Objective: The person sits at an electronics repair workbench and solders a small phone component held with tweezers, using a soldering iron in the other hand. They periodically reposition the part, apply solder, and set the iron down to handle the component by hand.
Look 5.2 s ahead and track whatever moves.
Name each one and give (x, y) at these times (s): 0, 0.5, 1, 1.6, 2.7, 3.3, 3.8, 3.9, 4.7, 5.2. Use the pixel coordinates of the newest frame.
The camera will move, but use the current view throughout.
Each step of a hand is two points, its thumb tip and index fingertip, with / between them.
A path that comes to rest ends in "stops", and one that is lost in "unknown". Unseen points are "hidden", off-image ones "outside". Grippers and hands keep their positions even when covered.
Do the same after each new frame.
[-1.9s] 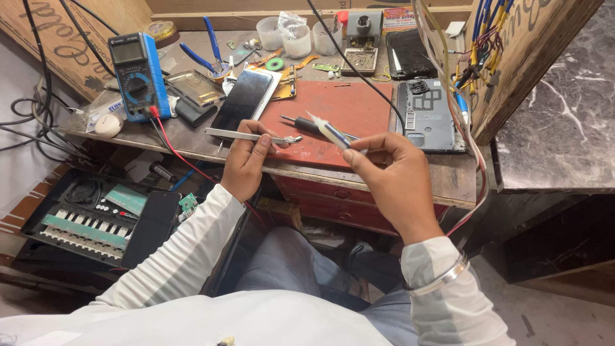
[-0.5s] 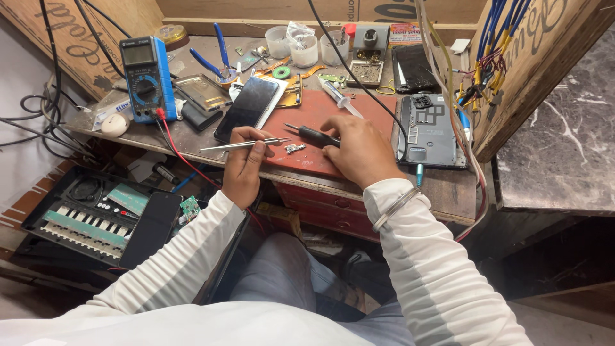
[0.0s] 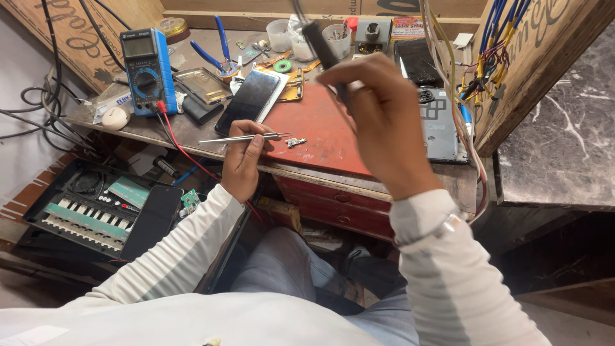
metal tweezers: (244, 137) (241, 138) (257, 154) (262, 160) (265, 161) stops
soldering iron: (332, 67) (410, 137) (381, 146) (377, 151) (374, 147) (376, 150) (389, 114) (393, 92) (373, 54) (377, 44)
left hand: (258, 135)/(261, 132) (255, 133)/(260, 132) (273, 155)/(275, 149) (277, 156)/(274, 154) (280, 157)/(276, 155) (280, 156)/(276, 155) (281, 158)/(276, 156) stops
right hand: (362, 91)/(327, 81) (366, 135)/(368, 133) (348, 143)/(359, 136) (343, 146)/(356, 145) (340, 142)/(354, 142) (341, 142)/(355, 146) (354, 101)/(354, 100) (357, 84)/(362, 81) (355, 47)/(367, 39) (363, 36)/(373, 41)

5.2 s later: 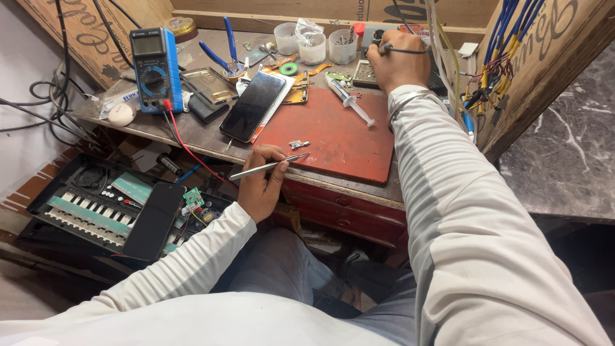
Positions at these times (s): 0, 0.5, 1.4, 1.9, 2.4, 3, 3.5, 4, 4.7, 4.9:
soldering iron: (382, 50) (385, 50) (365, 128) (355, 125) (283, 73) (246, 43) (244, 35) (229, 40) (233, 40) (238, 53)
right hand: (369, 42)/(379, 47) (370, 39)/(379, 46) (344, 116)/(349, 114) (327, 110)/(329, 105) (262, 69)/(265, 55) (215, 32)/(223, 35) (215, 36)/(229, 55) (204, 47)/(217, 53) (215, 40)/(218, 46) (229, 41)/(233, 30)

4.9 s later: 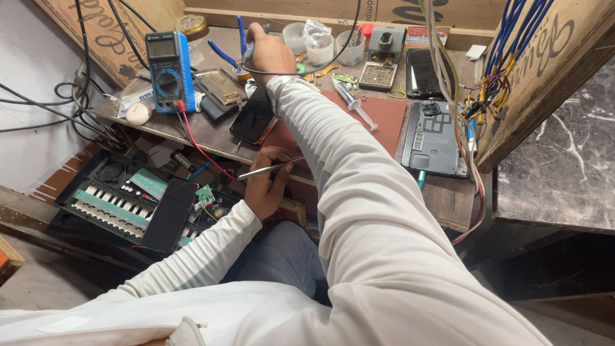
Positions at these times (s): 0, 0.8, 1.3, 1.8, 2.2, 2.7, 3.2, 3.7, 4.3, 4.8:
soldering iron: (248, 53) (238, 59) (274, 21) (314, 53) (308, 52) (269, 50) (263, 52) (259, 49) stops
right hand: (239, 42)/(243, 30) (244, 61)/(247, 43) (258, 10)/(278, 1) (306, 43)/(298, 36) (298, 45)/(293, 35) (244, 47)/(252, 45) (244, 54)/(255, 56) (243, 56)/(255, 59) (241, 56)/(254, 58) (243, 60)/(255, 63)

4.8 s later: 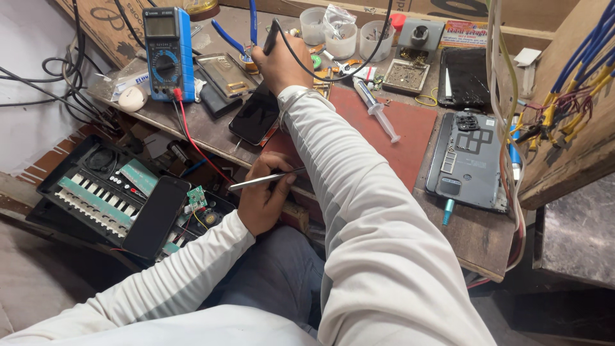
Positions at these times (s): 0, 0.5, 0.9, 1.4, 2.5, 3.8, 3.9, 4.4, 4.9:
soldering iron: (270, 40) (285, 34) (367, 155) (377, 201) (372, 203) (368, 207) stops
right hand: (253, 47)/(267, 51) (265, 36)/(277, 38) (334, 135)/(329, 123) (344, 181)/(351, 170) (342, 185)/(348, 174) (339, 188)/(346, 178) stops

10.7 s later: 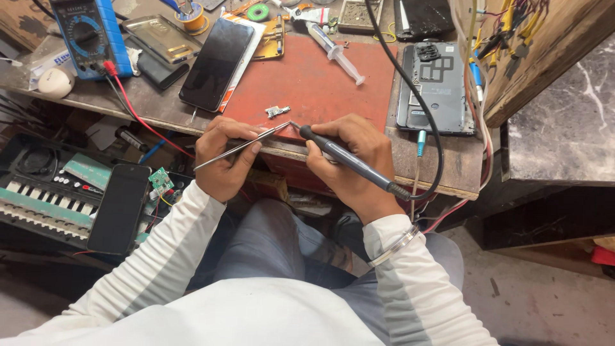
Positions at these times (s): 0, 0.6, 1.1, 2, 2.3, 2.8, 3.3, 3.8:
soldering iron: (348, 160) (349, 160) (348, 159) (352, 157) (351, 141) (336, 133) (333, 139) (332, 139)
right hand: (312, 144)/(316, 131) (314, 146)/(318, 131) (312, 146)/(316, 132) (316, 139)/(322, 129) (315, 112)/(324, 89) (312, 113)/(312, 99) (310, 118)/(310, 104) (311, 120)/(310, 106)

